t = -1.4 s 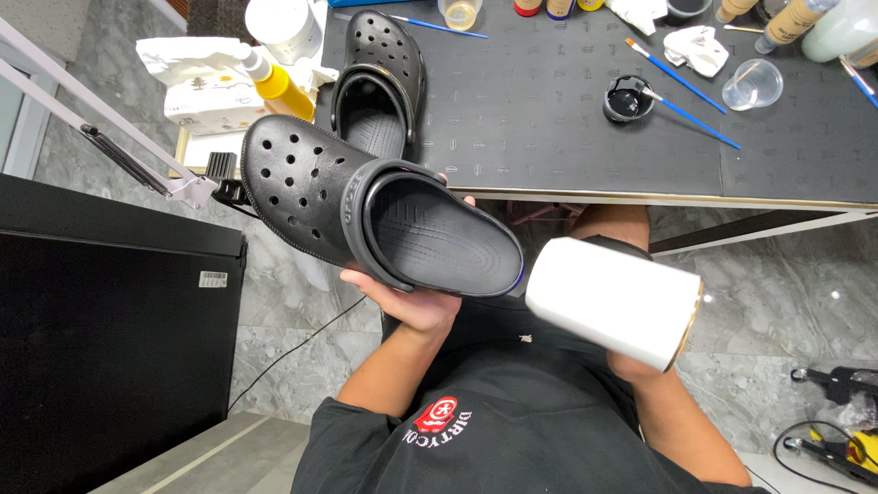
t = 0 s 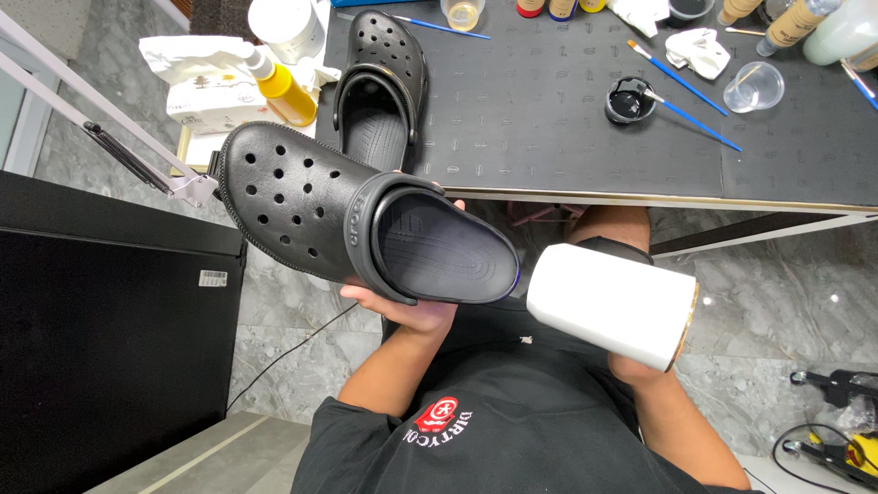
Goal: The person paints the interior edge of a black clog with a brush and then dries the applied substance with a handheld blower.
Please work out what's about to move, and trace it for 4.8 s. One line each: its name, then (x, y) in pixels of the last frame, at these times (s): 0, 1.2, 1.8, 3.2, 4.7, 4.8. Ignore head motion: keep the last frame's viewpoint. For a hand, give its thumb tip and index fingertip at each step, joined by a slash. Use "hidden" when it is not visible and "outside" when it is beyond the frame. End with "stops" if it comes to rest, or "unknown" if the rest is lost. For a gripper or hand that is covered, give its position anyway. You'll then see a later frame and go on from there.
black clog: (362, 217) (362, 220) (363, 216) (342, 225) (337, 195) (341, 195)
white hair dryer with gold rim: (612, 305) (593, 316) (603, 312) (662, 257) (590, 306) (597, 313)
left hand: (340, 291)/(420, 205) (320, 293)/(384, 181) (320, 290)/(386, 181) (292, 284)/(336, 215) (333, 275)/(359, 211) (336, 273)/(363, 208)
right hand: (618, 318)/(619, 292) (612, 324)/(607, 310) (615, 327)/(617, 302) (649, 325)/(629, 274) (645, 355)/(620, 338) (652, 349)/(627, 332)

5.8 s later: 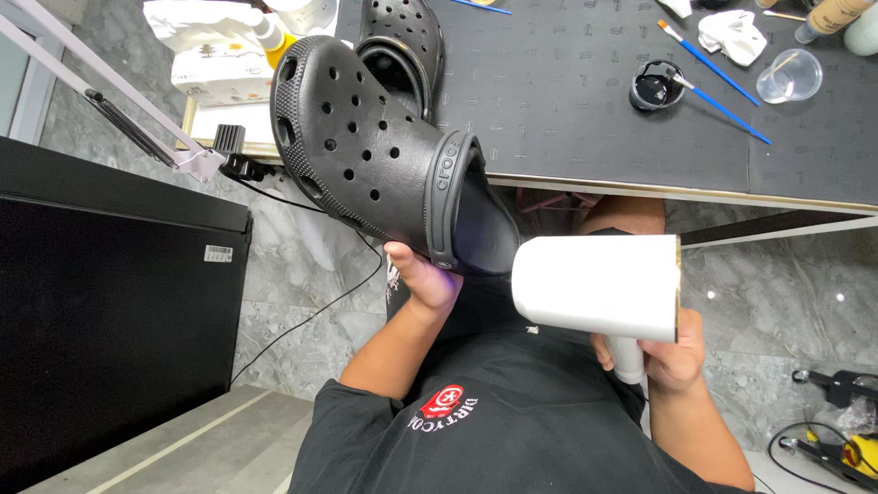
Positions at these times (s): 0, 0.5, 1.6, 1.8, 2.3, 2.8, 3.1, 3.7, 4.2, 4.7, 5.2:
black clog: (391, 165) (396, 167) (393, 172) (398, 169) (400, 174) (400, 172) (404, 173) stops
white hair dryer with gold rim: (597, 285) (626, 264) (606, 295) (601, 281) (615, 289) (610, 312) (606, 302) (614, 304) (608, 309) (603, 315) (595, 321)
left hand: (387, 250)/(430, 193) (402, 258)/(434, 200) (414, 267)/(428, 206) (418, 268)/(427, 207) (425, 268)/(427, 207) (426, 265)/(426, 204) (432, 268)/(429, 204) (428, 269)/(428, 207) stops
right hand: (647, 340)/(624, 312) (634, 345)/(616, 301) (618, 338)/(607, 320) (616, 344)/(611, 316) (614, 329)/(615, 290) (633, 326)/(628, 309) (628, 326)/(621, 311) (627, 328)/(621, 314) (630, 329)/(626, 310) (624, 333)/(623, 317) (618, 334)/(619, 317)

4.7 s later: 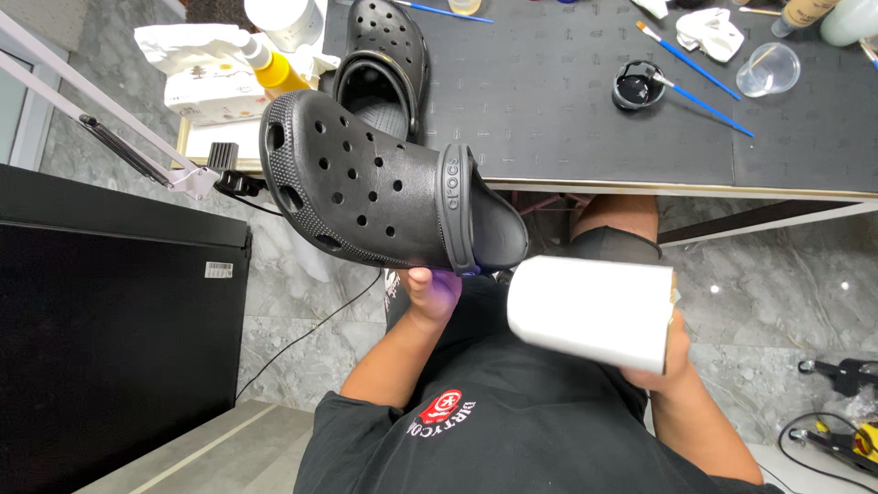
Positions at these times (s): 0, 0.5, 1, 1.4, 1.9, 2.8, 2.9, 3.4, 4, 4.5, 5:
black clog: (388, 188) (391, 186) (396, 185) (399, 182) (402, 186) (444, 206) (447, 206) (458, 219) (464, 223) (460, 213) (447, 200)
white hair dryer with gold rim: (591, 312) (584, 318) (588, 324) (651, 280) (621, 266) (605, 301) (616, 283) (621, 280) (597, 297) (614, 280) (598, 285)
left hand: (415, 277)/(413, 221) (413, 273)/(416, 217) (409, 268)/(421, 212) (374, 252)/(421, 196) (391, 269)/(435, 210) (398, 256)/(472, 219) (400, 256)/(473, 220) (409, 262)/(482, 232) (423, 265)/(499, 243) (417, 256)/(489, 231) (411, 249)/(474, 223)
right hand: (613, 328)/(610, 312) (607, 329)/(607, 313) (604, 338)/(605, 318) (637, 315)/(652, 279) (623, 300)/(621, 295) (635, 313)/(639, 297) (637, 311)/(639, 296) (620, 309)/(636, 291) (607, 327)/(626, 293) (624, 316)/(628, 300) (623, 316)/(626, 303)

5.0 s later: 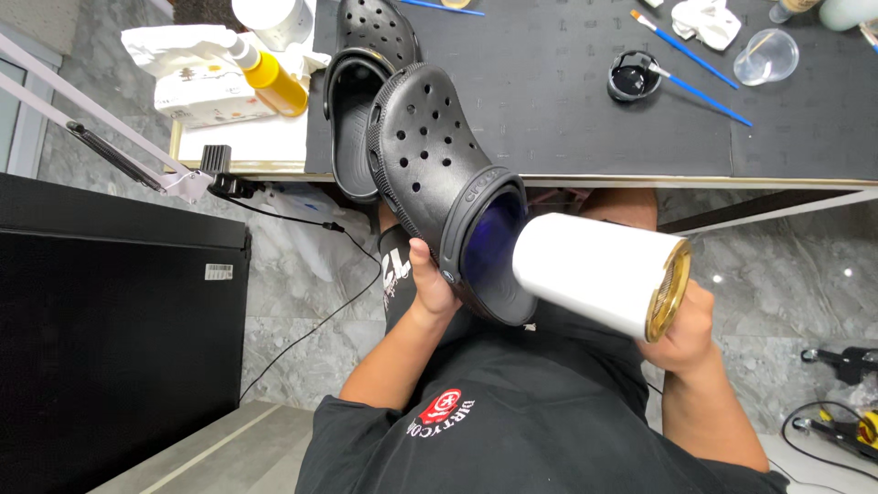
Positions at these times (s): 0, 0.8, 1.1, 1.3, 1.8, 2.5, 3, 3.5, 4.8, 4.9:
black clog: (447, 192) (394, 182) (391, 191) (392, 198) (407, 199) (416, 185) (405, 185) (414, 189) (436, 202) (436, 200)
white hair dryer with gold rim: (599, 274) (624, 289) (584, 323) (583, 311) (572, 347) (605, 357) (588, 328) (598, 327) (613, 317) (609, 320)
left hand: (412, 241)/(474, 215) (362, 239)/(425, 198) (337, 235)/(425, 180) (341, 217)/(427, 166) (361, 221)/(453, 180) (361, 228)/(440, 185) (393, 242)/(433, 206) (412, 233)/(386, 189) (443, 258)/(400, 193) (442, 257)/(401, 193)
right hand: (626, 305)/(629, 292) (651, 315)/(653, 297) (633, 320)/(635, 307) (614, 312)/(628, 301) (592, 341)/(610, 302) (616, 343)/(622, 318) (598, 326)/(614, 310) (614, 329)/(627, 312) (625, 316)/(631, 297) (626, 316)/(632, 296)

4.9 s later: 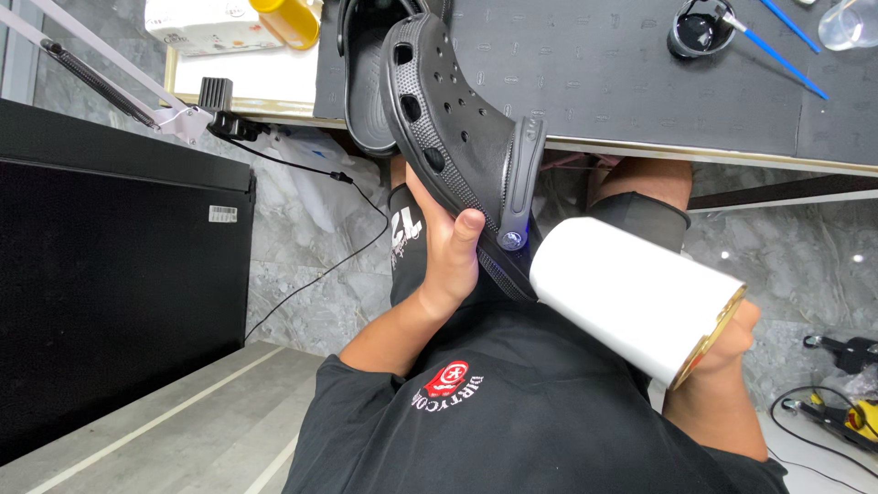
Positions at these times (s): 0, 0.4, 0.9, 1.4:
black clog: (465, 155) (481, 168) (495, 167) (503, 167)
white hair dryer with gold rim: (635, 299) (658, 282) (671, 265) (684, 239)
left hand: (469, 220)/(424, 144) (458, 227)/(450, 154) (468, 229)/(473, 162) (467, 213)/(491, 166)
right hand: (655, 297)/(664, 277) (662, 286)/(676, 264) (681, 280)/(693, 261) (677, 277)/(689, 262)

